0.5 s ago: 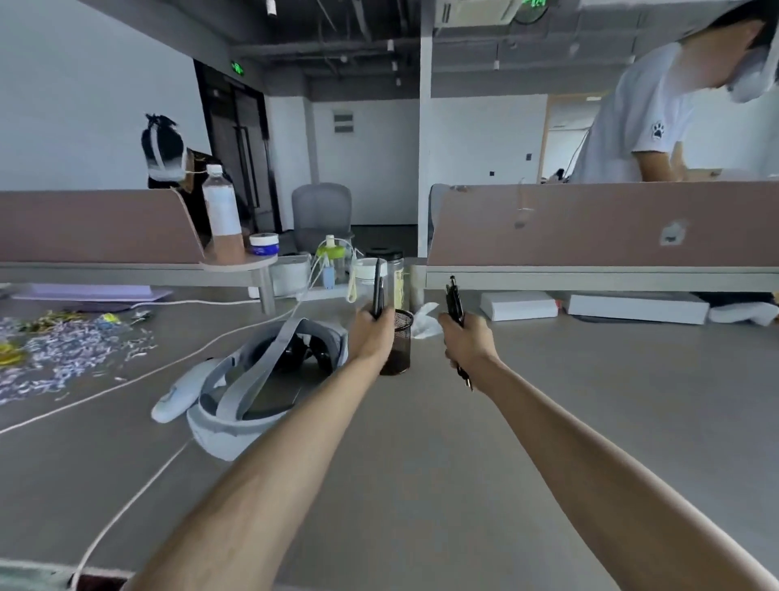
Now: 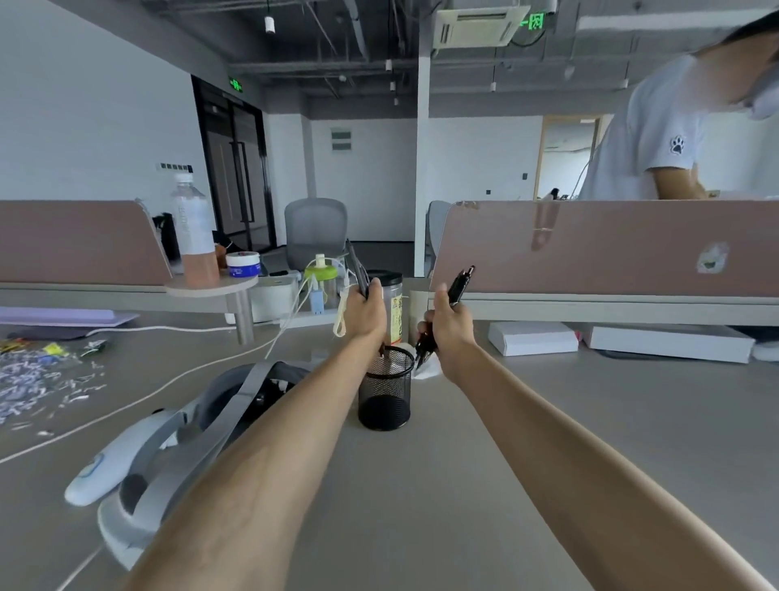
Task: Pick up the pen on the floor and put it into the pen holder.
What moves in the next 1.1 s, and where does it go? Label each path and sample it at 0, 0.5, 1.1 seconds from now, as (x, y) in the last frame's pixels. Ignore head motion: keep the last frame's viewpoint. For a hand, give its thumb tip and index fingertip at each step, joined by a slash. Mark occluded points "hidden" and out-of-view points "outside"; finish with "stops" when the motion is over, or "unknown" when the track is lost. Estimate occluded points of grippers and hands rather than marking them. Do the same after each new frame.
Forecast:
black pen: (364, 285) (364, 298) (359, 321)
bunch of black pens: (446, 313) (431, 305) (401, 339)
left hand: (374, 279)/(374, 293) (376, 301)/(373, 316) (369, 319)/(359, 340)
right hand: (442, 287)/(432, 309) (429, 277)/(419, 295) (387, 326)/(384, 349)

